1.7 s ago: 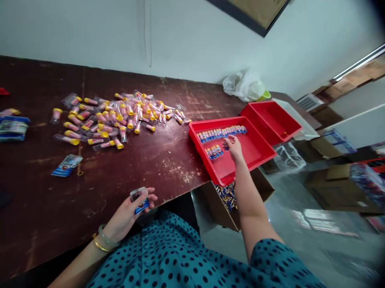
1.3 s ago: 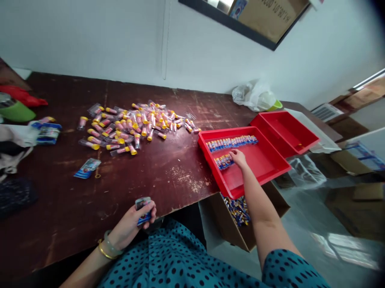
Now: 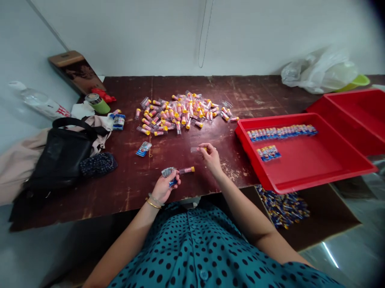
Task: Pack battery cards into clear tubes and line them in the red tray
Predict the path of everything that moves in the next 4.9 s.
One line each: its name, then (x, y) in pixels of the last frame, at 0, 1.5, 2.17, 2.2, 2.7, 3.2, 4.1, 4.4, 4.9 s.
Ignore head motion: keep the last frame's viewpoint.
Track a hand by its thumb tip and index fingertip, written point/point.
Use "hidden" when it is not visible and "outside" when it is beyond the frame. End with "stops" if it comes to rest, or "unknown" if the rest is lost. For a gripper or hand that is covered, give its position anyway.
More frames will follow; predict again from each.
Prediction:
stack of blue printed cards: (170, 176) (181, 182) (181, 181) (181, 181) (183, 183) (189, 184) (194, 180) (195, 184) (197, 176)
pink tube with yellow cap: (199, 150) (200, 175) (207, 165) (207, 165) (202, 172) (200, 182) (269, 147) (283, 146) (282, 150)
pink tube with yellow cap: (187, 170) (205, 175) (222, 173) (222, 173) (220, 175) (213, 180) hidden hidden (237, 161)
left hand: (178, 172)/(178, 173) (191, 181)/(189, 183) (194, 184)/(189, 185) (194, 184)/(190, 185) (195, 185)/(193, 184) (199, 183)/(199, 182) (204, 177)/(202, 172) (204, 180)/(203, 179) (209, 175)/(206, 178)
right hand: (201, 150)/(199, 149) (196, 177)/(196, 178) (213, 161)/(211, 158) (213, 160)/(212, 158) (208, 165)/(208, 164) (201, 182)/(202, 178) (271, 141)/(265, 143) (282, 141)/(287, 145) (241, 161)/(234, 155)

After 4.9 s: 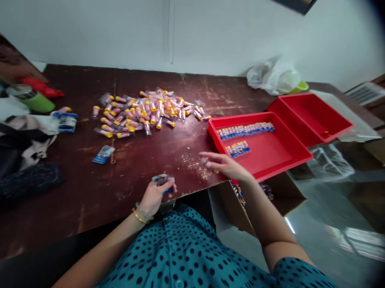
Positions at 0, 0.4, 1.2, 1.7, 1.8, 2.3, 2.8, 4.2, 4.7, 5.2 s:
stack of blue printed cards: (163, 183) (153, 184) (152, 190) (158, 197) (158, 197) (162, 194) (168, 189) hidden hidden (137, 199)
pink tube with yellow cap: (205, 162) (175, 179) (180, 174) (174, 186) (172, 189) (173, 191) (183, 186) hidden hidden hidden
left hand: (176, 181)/(174, 183) (165, 183)/(163, 180) (167, 195)/(162, 194) (170, 192)/(174, 194) (169, 193)/(174, 195) (172, 192)/(175, 193) (178, 186)/(181, 185) unknown
right hand: (208, 163)/(203, 157) (168, 180)/(168, 180) (186, 169)/(181, 163) (177, 180)/(177, 178) (175, 185)/(175, 182) (173, 194)/(174, 187) (188, 180)/(187, 170) (158, 124)/(157, 127) unknown

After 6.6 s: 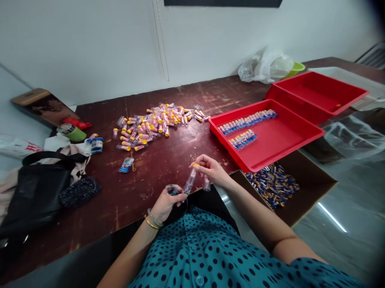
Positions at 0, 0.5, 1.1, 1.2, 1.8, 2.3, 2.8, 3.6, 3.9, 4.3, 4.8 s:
stack of blue printed cards: (174, 191) (180, 186) (183, 184) (184, 183) (187, 177) (187, 177) (176, 176) (174, 183) (178, 187) (182, 184) (184, 185)
pink tube with yellow cap: (192, 177) (192, 179) (192, 182) (193, 181) (254, 131) stops
pink tube with yellow cap: (206, 182) (205, 192) (206, 194) (206, 193) (264, 129) (234, 154) (198, 184) (192, 170) (193, 175) (190, 184) (190, 185)
left hand: (188, 195)/(181, 192) (188, 182)/(191, 186) (193, 180)/(195, 181) (194, 180)/(195, 179) (195, 172)/(195, 175) (196, 172)/(195, 176) (189, 176)/(184, 174) (185, 185)/(179, 184) (190, 186)/(187, 188) (194, 184)/(193, 182) (195, 183)/(194, 183)
right hand: (195, 168)/(197, 166) (194, 177)/(193, 174) (195, 183)/(193, 180) (196, 182)/(193, 178) (260, 124)/(261, 124) (249, 126)/(246, 129) (188, 174)/(190, 177) (198, 164)/(193, 161) (195, 168)/(191, 163) (193, 183)/(191, 179) (194, 182)/(192, 182)

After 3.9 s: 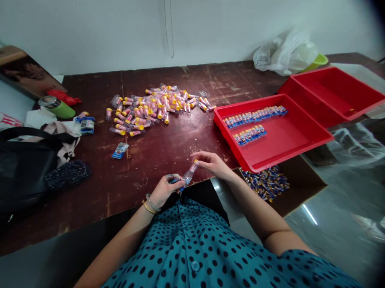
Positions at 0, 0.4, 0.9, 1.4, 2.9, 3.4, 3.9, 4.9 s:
stack of blue printed cards: (174, 182) (179, 179) (181, 180) (178, 176) (151, 176) (153, 178) (159, 175) (162, 172)
pink tube with yellow cap: (191, 170) (187, 178) (187, 180) (273, 120) (261, 127) stops
pink tube with yellow cap: hidden hidden hidden hidden (173, 136) (180, 142) (196, 145) (184, 164)
pink tube with yellow cap: hidden hidden hidden hidden hidden hidden (200, 146) (192, 164)
pink tube with yellow cap: hidden hidden hidden hidden (174, 128) (180, 129) stops
left hand: (187, 182)/(184, 183) (192, 180)/(191, 177) (193, 179)/(191, 178) (187, 171)/(186, 169) (157, 170)/(160, 172) (163, 175)/(163, 173) (165, 170)/(168, 169) (172, 168)/(172, 170)
right hand: (195, 163)/(191, 157) (191, 178)/(189, 174) (192, 178)/(189, 177) (273, 115)/(275, 111) (175, 139)/(174, 132) (182, 146)/(178, 140) (197, 146)/(198, 144) (185, 168)/(184, 169)

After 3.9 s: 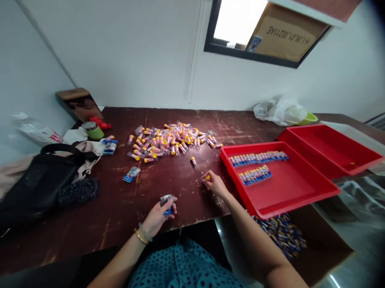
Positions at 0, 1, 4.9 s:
pink tube with yellow cap: (205, 178) (193, 197) hidden
pink tube with yellow cap: (209, 180) (201, 199) hidden
right hand: (205, 179)/(206, 178) (193, 202)/(192, 203) unknown

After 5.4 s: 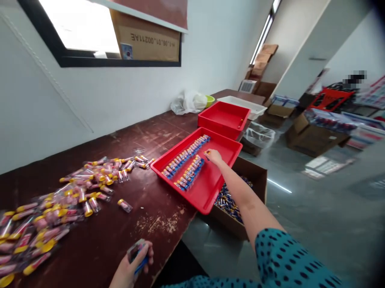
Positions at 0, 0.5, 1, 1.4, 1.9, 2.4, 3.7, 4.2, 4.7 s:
stack of blue printed cards: (138, 258) (130, 260) (121, 263) (90, 280) (101, 287) (108, 285) (116, 275) (119, 272) (125, 267)
pink tube with yellow cap: (206, 154) (202, 159) (200, 164) stops
pink tube with yellow cap: hidden hidden (166, 192) (125, 247) (134, 232) (134, 239) (139, 235) (138, 248) (138, 259)
right hand: (205, 155)/(205, 155) (196, 155)/(200, 156) (166, 193)/(163, 187) (106, 264)/(117, 258) (130, 238)/(128, 229) (139, 228)/(138, 221) (142, 226)/(148, 219) (138, 241)/(145, 232) (137, 264)/(139, 256)

